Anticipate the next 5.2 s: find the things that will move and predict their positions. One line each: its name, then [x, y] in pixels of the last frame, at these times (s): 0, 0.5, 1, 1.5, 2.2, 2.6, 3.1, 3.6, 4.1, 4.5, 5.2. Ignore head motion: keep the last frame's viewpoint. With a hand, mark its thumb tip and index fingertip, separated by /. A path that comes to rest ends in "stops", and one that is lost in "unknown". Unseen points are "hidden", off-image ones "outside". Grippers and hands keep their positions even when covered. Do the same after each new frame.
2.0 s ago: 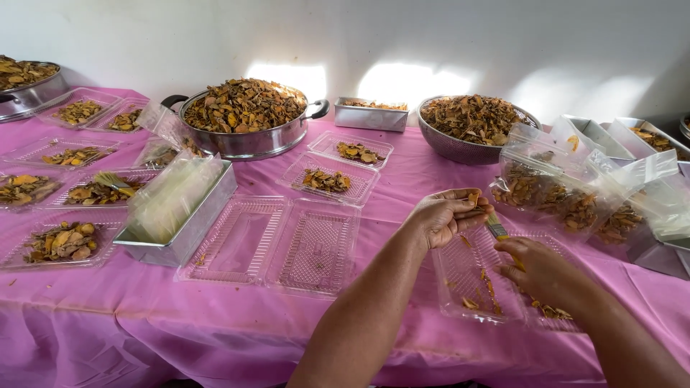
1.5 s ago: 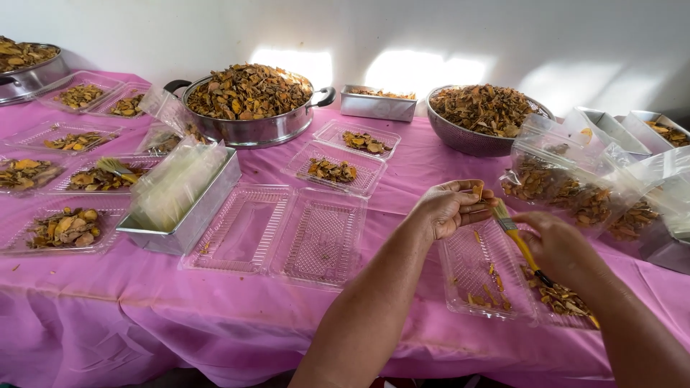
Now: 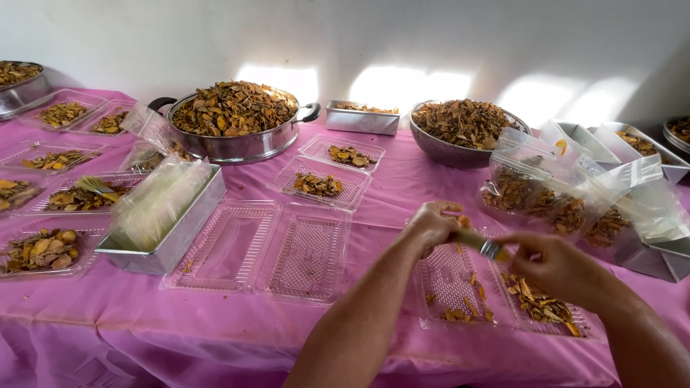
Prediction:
yellow-handled paintbrush: [505, 255] [629, 258] [630, 281] [595, 283] [582, 284] stops
dried orange root slice: [464, 222] [486, 235] hidden hidden hidden hidden hidden hidden hidden hidden hidden
left hand: [465, 225]/[463, 216] [489, 238]/[488, 220] [565, 272]/[561, 276] [471, 262]/[491, 254] [443, 265]/[456, 274] [473, 289]/[477, 296] [477, 316]/[493, 317] [449, 305]/[483, 314] [454, 314]/[479, 311] [440, 294]/[485, 309] [449, 298]/[461, 311]
right hand: [505, 263]/[491, 247] [633, 261]/[635, 239] [633, 293]/[638, 271] [601, 298]/[603, 273] [588, 297]/[588, 274] stops

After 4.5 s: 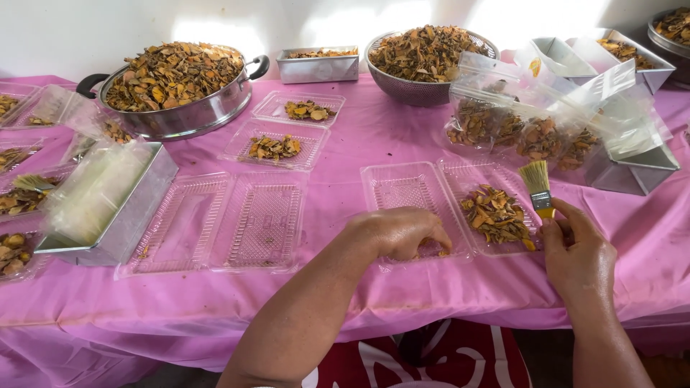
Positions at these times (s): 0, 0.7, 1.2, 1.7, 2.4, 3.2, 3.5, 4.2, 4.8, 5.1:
yellow-handled paintbrush: [546, 213] [546, 213] [546, 212] [564, 209] [550, 199] [593, 179] [627, 201] [559, 225] [489, 236] [489, 236]
dried orange root slice: hidden hidden hidden hidden [440, 189] [440, 188] [493, 171] hidden hidden hidden
left hand: [401, 245]/[449, 253] [412, 248]/[424, 259] [391, 248]/[417, 248] [397, 239]/[420, 247] [446, 202]/[445, 189] [446, 198]/[446, 185] [497, 185]/[504, 169] [434, 225]/[439, 219] [434, 229]/[439, 234] [419, 250]/[434, 256]
right hand: [552, 225]/[553, 199] [552, 223]/[555, 200] [552, 222]/[555, 200] [568, 220]/[573, 195] [562, 196]/[552, 194] [612, 176]/[606, 179] [652, 203]/[642, 203] [551, 227]/[559, 220] [478, 248]/[478, 228] [482, 253]/[479, 224]

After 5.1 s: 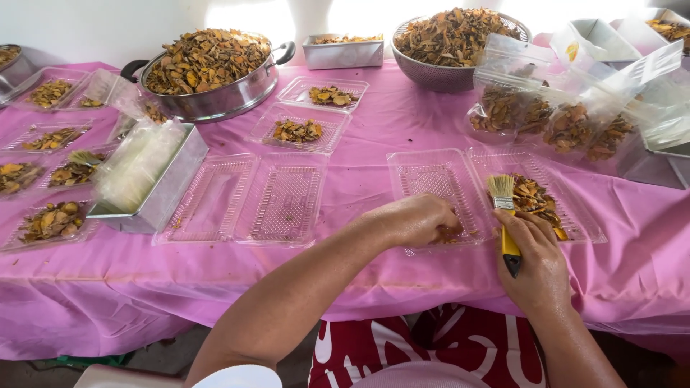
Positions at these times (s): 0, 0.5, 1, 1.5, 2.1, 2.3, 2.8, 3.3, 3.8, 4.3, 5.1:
yellow-handled paintbrush: [508, 224] [506, 226] [481, 228] [477, 227] [475, 227] [476, 225] [483, 223] [517, 201] [559, 195] [645, 209] [483, 226]
dried orange root slices: hidden hidden hidden hidden hidden hidden hidden [447, 196] [460, 185] hidden hidden
left hand: [434, 235]/[449, 242] [428, 231]/[441, 233] [426, 227]/[424, 234] [412, 231]/[426, 222] [420, 216]/[432, 230] [427, 220]/[439, 234] [424, 222]/[431, 236] [450, 198]/[453, 185] [457, 194]/[459, 185] [525, 195]/[543, 195] [449, 224]/[452, 233]
right hand: [499, 241]/[497, 211] [496, 238]/[496, 212] [492, 248]/[470, 219] [492, 246]/[464, 218] [492, 250]/[462, 217] [494, 252]/[462, 215] [477, 247]/[469, 214] [526, 201]/[512, 197] [572, 188]/[559, 188] [670, 211]/[648, 200] [482, 252]/[471, 216]

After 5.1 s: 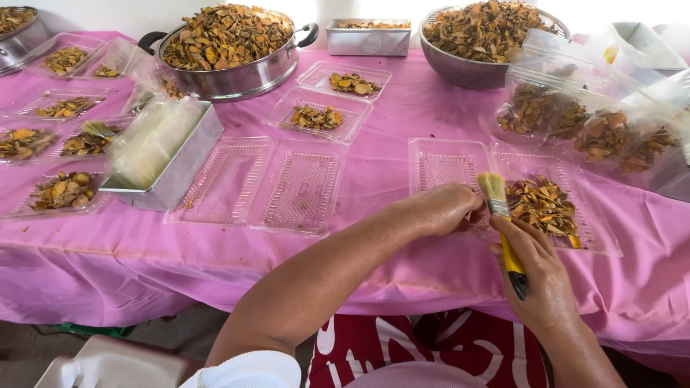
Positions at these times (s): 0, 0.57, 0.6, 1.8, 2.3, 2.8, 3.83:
yellow-handled paintbrush: [505, 230] [496, 231] [494, 231] [495, 232] [505, 233] [591, 216] outside
left hand: [468, 225]/[471, 235] [430, 214]/[436, 226] [434, 213]/[437, 228] [436, 230]/[436, 222] [425, 226]/[438, 217] [489, 183]/[492, 178] [543, 221]/[569, 205]
right hand: [501, 256]/[493, 218] [500, 258]/[489, 223] [499, 259]/[487, 223] [490, 257]/[484, 224] [496, 250]/[493, 226] [588, 228]/[590, 208] [688, 225]/outside

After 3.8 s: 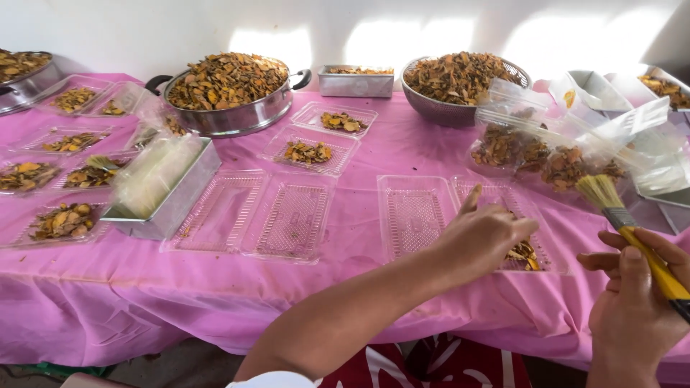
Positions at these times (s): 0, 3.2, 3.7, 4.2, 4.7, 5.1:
yellow-handled paintbrush: [636, 239] [407, 226] stops
small clear zip bag: hidden [614, 269] [441, 333] [452, 359] [434, 364] [445, 345]
left hand: [512, 245]/[534, 230] [367, 343]/[375, 318] [441, 339]/[462, 277] outside/[489, 319] outside/[458, 291] outside/[474, 297]
right hand: [633, 245]/[634, 234] [686, 306]/[628, 296] [486, 374]/[474, 375] [500, 340]/[481, 333] [468, 345]/[467, 312] [460, 342]/[461, 337]

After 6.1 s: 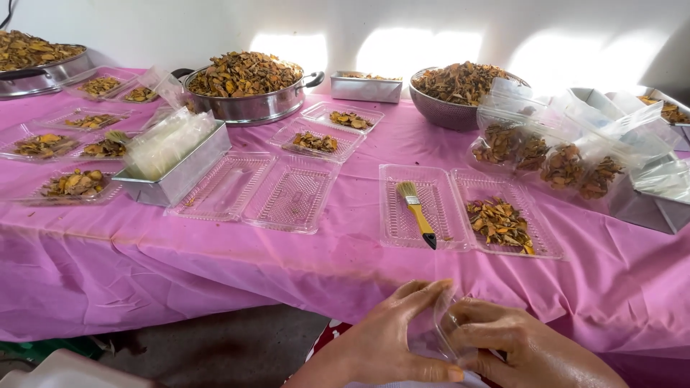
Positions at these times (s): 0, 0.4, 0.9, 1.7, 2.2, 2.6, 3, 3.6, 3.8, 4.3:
clear plastic clamshell container: [461, 209] [461, 209] [461, 209] [461, 209] [461, 209] [457, 212] [456, 218] [456, 222] stops
small clear zip bag: [440, 332] [437, 338] [426, 331] [423, 325] [398, 303] [363, 292] [375, 282] [459, 164] [474, 169] [455, 186]
left hand: [462, 376]/[448, 284] [451, 367]/[456, 298] [405, 334]/[436, 288] [416, 333]/[427, 283] [415, 343]/[395, 261] [381, 328]/[356, 246] [394, 323]/[366, 231] [471, 201]/[450, 127] [476, 208]/[471, 131] [457, 221]/[456, 152]
right hand: [449, 358]/[447, 359] [456, 370]/[423, 353] [444, 365]/[417, 341] [442, 367]/[419, 352] [497, 272]/[479, 247] [478, 277]/[466, 253] [493, 252]/[473, 230] [497, 237]/[474, 226] [496, 248]/[472, 232] [496, 229]/[482, 218]

